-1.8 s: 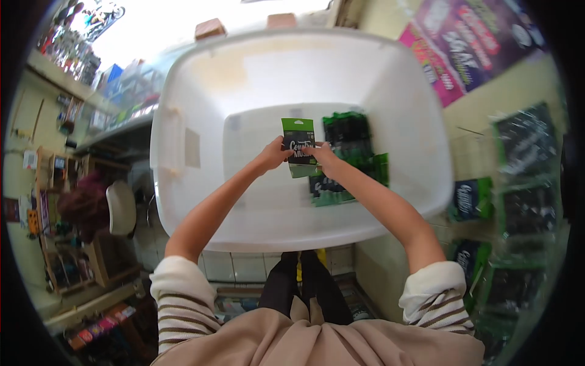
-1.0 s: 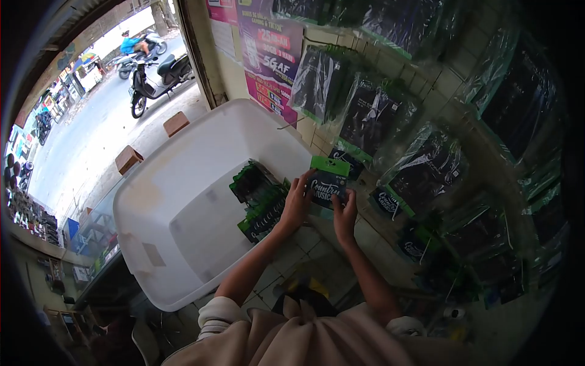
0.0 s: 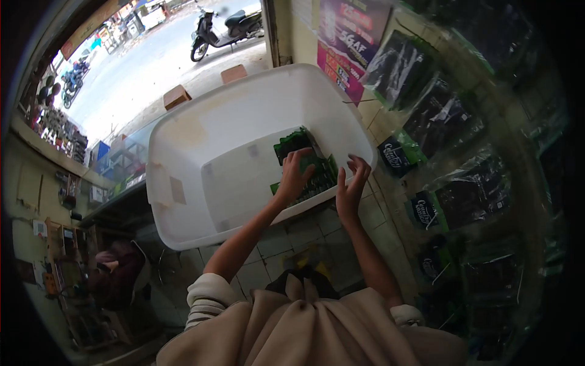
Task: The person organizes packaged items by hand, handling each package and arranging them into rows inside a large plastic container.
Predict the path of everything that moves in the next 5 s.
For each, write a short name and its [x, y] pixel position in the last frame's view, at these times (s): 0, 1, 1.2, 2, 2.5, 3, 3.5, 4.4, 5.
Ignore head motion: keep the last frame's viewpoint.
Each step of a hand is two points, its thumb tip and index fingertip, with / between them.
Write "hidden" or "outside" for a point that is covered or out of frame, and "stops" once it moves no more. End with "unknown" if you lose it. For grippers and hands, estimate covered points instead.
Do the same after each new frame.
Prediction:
green and navy Country Music packet: hidden [280, 200] [273, 195] [332, 126] [343, 120] [337, 118] [363, 111] stops
left hand: [312, 167]/[308, 150] [274, 188]/[270, 187] [269, 180]/[266, 181] [319, 99]/[319, 98] [342, 109]/[336, 96] [334, 110]/[327, 98] [359, 115]/[357, 95] [339, 141]/[333, 119] [277, 192]/[272, 184]
right hand: [342, 169]/[352, 156] [276, 184]/[275, 183] [272, 179]/[272, 177] [336, 122]/[344, 121] [351, 111]/[356, 112] [342, 112]/[347, 111] [370, 105]/[375, 108] [368, 127]/[379, 124] [285, 191]/[283, 185]

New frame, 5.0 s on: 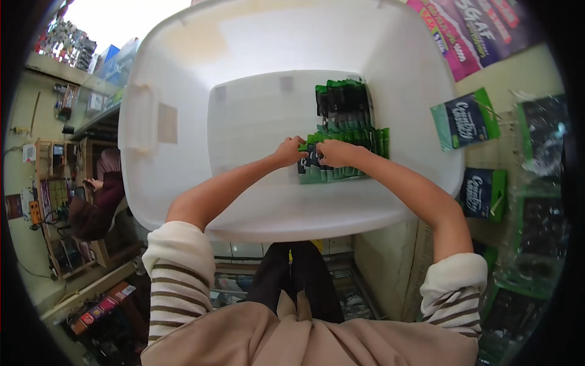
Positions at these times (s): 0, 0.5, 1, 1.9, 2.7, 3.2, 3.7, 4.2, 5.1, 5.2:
green and navy Country Music packet: [310, 159] [306, 163] [304, 138] [438, 104] [463, 115] stops
green and navy Country Music packet: hidden hidden hidden hidden hidden hidden [306, 157] [306, 156] [462, 130] [460, 125]
left hand: [306, 155]/[303, 141] [301, 150]/[295, 145] [297, 127]/[292, 128] [448, 103]/[449, 78] [470, 130]/[479, 102] [369, 108]/[365, 81] [304, 155]/[300, 148] [311, 148]/[305, 145] [449, 115]/[453, 86] [447, 109]/[452, 81]
right hand: [319, 161]/[318, 151] [308, 148]/[305, 140] [310, 129]/[317, 121] [479, 123]/[476, 129] [482, 140]/[487, 145] [367, 107]/[375, 107] [311, 147]/[310, 136] [313, 141]/[310, 135] [483, 141]/[480, 143] [483, 137]/[480, 137]

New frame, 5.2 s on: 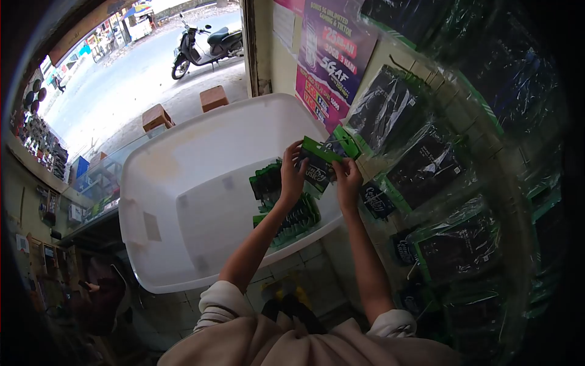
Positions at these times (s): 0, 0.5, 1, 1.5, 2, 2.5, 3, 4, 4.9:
green and navy Country Music packet: [317, 165] [321, 158] [330, 158] [333, 155] [338, 151] [339, 152] [349, 149] [360, 148] [353, 149]
left hand: [307, 160]/[301, 142] [320, 163]/[309, 137] [326, 174]/[314, 149] [332, 182]/[314, 151] [341, 176]/[323, 149] [334, 180]/[324, 149] [342, 177]/[334, 143] [350, 173]/[348, 147] [325, 150]/[321, 146]
right hand: [336, 162]/[337, 162] [334, 156]/[337, 159] [341, 164]/[353, 159] [344, 166]/[344, 165] [348, 164]/[350, 159] [349, 165]/[351, 160] [360, 162]/[363, 158] [363, 160]/[371, 159] [340, 160]/[345, 145]

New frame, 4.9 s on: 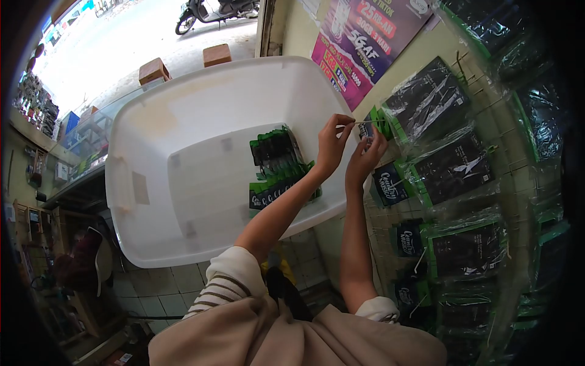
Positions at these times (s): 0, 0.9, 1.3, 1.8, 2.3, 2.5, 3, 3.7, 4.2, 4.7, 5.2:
green and navy Country Music packet: hidden [253, 197] [254, 200] [248, 172] [340, 143] [340, 138] [357, 132] stops
green and navy Country Music packet: hidden hidden hidden hidden hidden hidden hidden [259, 201] [260, 204] [255, 177] [330, 142]
left hand: [353, 125]/[349, 120] [239, 165]/[238, 162] [258, 197]/[252, 192] [242, 164]/[239, 163] [334, 128]/[331, 114] [333, 120]/[330, 106] [348, 136]/[337, 113] [252, 204]/[245, 195] [258, 199]/[251, 196] [244, 176]/[242, 174] [317, 131]/[313, 123]
right hand: [366, 139]/[374, 125] [258, 179]/[257, 174] [258, 189]/[254, 184] [248, 158]/[250, 153] [356, 140]/[360, 139] [355, 132]/[358, 131] [368, 143]/[378, 138] [262, 196]/[257, 190] [260, 192]/[252, 181] [259, 166]/[262, 159] [355, 135]/[360, 134]

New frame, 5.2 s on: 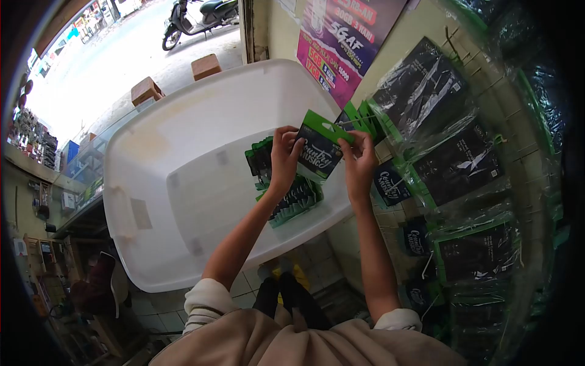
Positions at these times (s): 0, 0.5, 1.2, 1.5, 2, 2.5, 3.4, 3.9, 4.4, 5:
green and navy Country Music packet: [320, 147] [348, 137] [346, 134] [346, 134] [346, 134] [346, 134] hidden hidden hidden hidden
green and navy Country Music packet: hidden hidden [265, 208] [269, 211] [263, 209] [304, 161] [341, 134] [345, 131] [358, 130] [370, 129]
left hand: [302, 139]/[297, 130] [340, 138]/[337, 121] [252, 203]/[246, 197] [263, 208]/[254, 204] [259, 205]/[253, 204] [287, 149]/[285, 146] [339, 155]/[328, 131] [338, 151]/[330, 131] [349, 136]/[339, 117] [366, 112]/[362, 105]
right hand: [343, 139]/[348, 136] [364, 147]/[370, 137] [263, 200]/[260, 194] [261, 200]/[256, 196] [256, 197]/[252, 192] [328, 157]/[333, 153] [346, 149]/[364, 142] [345, 143]/[360, 137] [352, 144]/[374, 133] [365, 138]/[385, 134]

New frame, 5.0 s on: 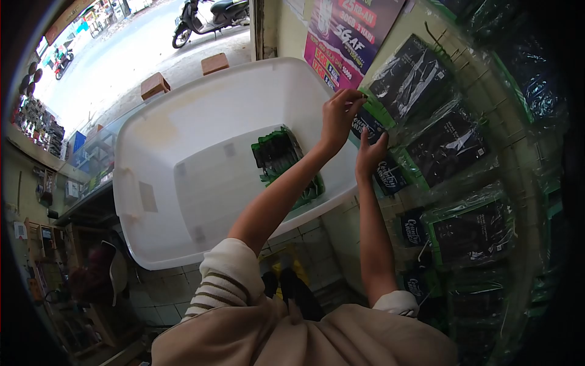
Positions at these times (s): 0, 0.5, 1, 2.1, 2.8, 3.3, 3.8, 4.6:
green and navy Country Music packet: hidden hidden hidden [272, 192] [329, 232] [406, 319] [379, 359] [381, 340]
left hand: [363, 101]/[360, 95] [348, 112]/[347, 107] [341, 120]/[340, 114] [274, 188]/[268, 185] [314, 221]/[307, 214] [401, 310]/[407, 304] [383, 350]/[386, 347] [381, 333]/[386, 334]
right hand: [364, 128]/[382, 125] [360, 133]/[378, 128] [361, 140]/[370, 127] [268, 179]/[266, 178] [347, 233]/[356, 226] [409, 328]/[415, 326] [387, 365]/outside [383, 344]/[386, 347]

